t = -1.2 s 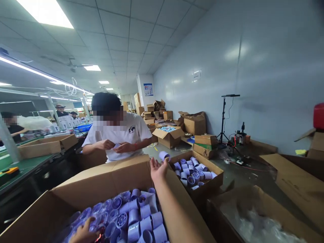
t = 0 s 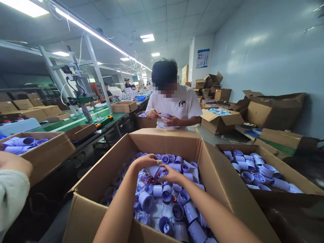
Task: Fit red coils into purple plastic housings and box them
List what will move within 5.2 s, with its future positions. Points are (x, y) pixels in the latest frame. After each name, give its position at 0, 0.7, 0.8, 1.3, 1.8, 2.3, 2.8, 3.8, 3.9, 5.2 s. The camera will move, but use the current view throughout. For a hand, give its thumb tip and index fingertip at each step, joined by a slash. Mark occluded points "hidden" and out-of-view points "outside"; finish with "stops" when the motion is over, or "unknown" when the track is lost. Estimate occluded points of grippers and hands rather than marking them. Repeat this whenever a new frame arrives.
purple plastic housing: (152, 169) (151, 159) (154, 162) (158, 170) (158, 169) (155, 163) (158, 158) (161, 148) stops
red coil with wire leads: hidden (166, 161) (168, 160) (171, 161) (175, 156) (175, 161) (183, 151) (170, 158) (169, 158) (165, 162)
left hand: (161, 164)/(158, 163) (155, 148)/(156, 149) (159, 152)/(159, 152) (164, 161)/(165, 159) (163, 160)/(164, 157) (162, 153)/(161, 154) (160, 146)/(161, 152) (164, 153)/(163, 142) stops
right hand: (160, 182)/(159, 168) (163, 164)/(162, 160) (166, 163)/(165, 158) (170, 162)/(168, 156) (176, 155)/(173, 152) (177, 156)/(175, 153) (185, 152)/(181, 147) (172, 157)/(171, 153) (169, 160)/(169, 156) (165, 165)/(165, 160)

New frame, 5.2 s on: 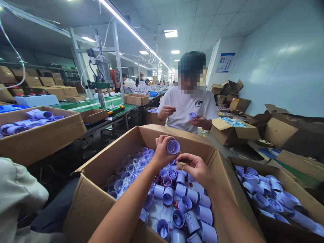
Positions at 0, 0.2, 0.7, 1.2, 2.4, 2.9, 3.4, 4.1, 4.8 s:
purple plastic housing: (173, 146) (172, 147) (180, 154) (180, 156) (181, 161) (256, 159) hidden hidden hidden
red coil with wire leads: (178, 163) (178, 164) (181, 155) (181, 155) hidden hidden hidden hidden hidden
left hand: (176, 153)/(175, 141) (176, 152)/(174, 141) (182, 157)/(183, 148) (184, 157)/(184, 150) (179, 164)/(185, 157) (159, 175)/(155, 171) (162, 162)/(159, 163) (171, 141)/(172, 147) (175, 146)/(172, 152)
right hand: (177, 166)/(177, 161) (178, 164)/(177, 159) (185, 157)/(181, 153) (184, 156)/(182, 155) (180, 162)/(182, 154) (214, 145)/(205, 147) (169, 206)/(164, 194) (171, 167)/(172, 162) (178, 161)/(179, 149)

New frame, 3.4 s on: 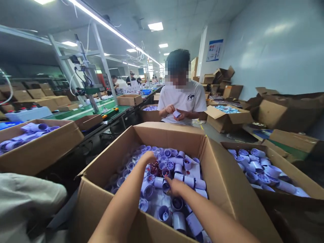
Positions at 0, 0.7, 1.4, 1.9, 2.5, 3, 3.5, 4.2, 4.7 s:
purple plastic housing: hidden (171, 158) (171, 155) (173, 152) (173, 150) (165, 148) (165, 148) (162, 144) (163, 143)
red coil with wire leads: hidden (164, 142) (165, 145) hidden hidden (175, 144) (176, 145) (185, 141) (174, 148)
left hand: (159, 156)/(157, 157) (162, 135)/(165, 141) (167, 139)/(165, 146) (168, 140)/(170, 149) (176, 149)/(172, 140) (164, 142)/(167, 133) (163, 139)/(170, 137) (159, 133)/(163, 135) unknown
right hand: (170, 194)/(165, 184) (167, 159)/(168, 155) (170, 152)/(171, 142) (171, 149)/(176, 144) (172, 148)/(176, 145) (173, 142)/(170, 142) (175, 141)/(174, 144) (185, 141)/(184, 137) (175, 147)/(174, 144)

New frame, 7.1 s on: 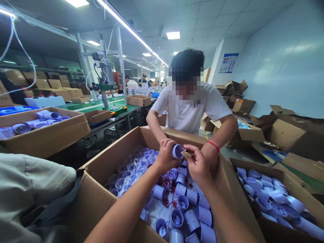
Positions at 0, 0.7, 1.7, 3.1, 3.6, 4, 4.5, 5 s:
purple plastic housing: (177, 151) (178, 155) (181, 160) (244, 152) hidden hidden hidden hidden
red coil with wire leads: (184, 151) (179, 156) hidden hidden hidden hidden hidden hidden
left hand: (180, 157)/(178, 146) (182, 158)/(181, 146) (178, 162)/(185, 156) (168, 168)/(167, 164) unknown
right hand: (185, 153)/(184, 149) (181, 157)/(180, 157) (182, 161)/(183, 158) (221, 146)/(211, 148) unknown

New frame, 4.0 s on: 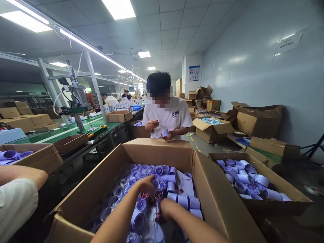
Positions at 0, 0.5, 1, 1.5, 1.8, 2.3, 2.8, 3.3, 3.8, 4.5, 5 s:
red coil with wire leads: hidden hidden (167, 163) (173, 158) (167, 169) (168, 167) (167, 166) (163, 170) (160, 173) (159, 174) (164, 168)
right hand: (153, 204)/(161, 206) (161, 178)/(160, 178) (167, 160)/(167, 159) (168, 158)/(171, 155) (165, 171)/(158, 165) (166, 167)/(162, 166) (165, 162)/(164, 161) (161, 168)/(161, 168) (160, 173)/(157, 174) (157, 176)/(155, 178) (159, 166)/(159, 169)

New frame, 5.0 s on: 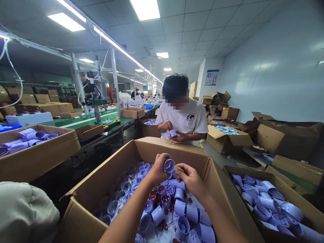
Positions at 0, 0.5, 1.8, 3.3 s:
left hand: (167, 173)/(171, 160) (171, 174)/(173, 163) (174, 176)/(175, 163) (177, 176)/(175, 160)
right hand: (174, 169)/(172, 171) (177, 171)/(174, 167) (179, 172)/(171, 168) (180, 170)/(174, 166)

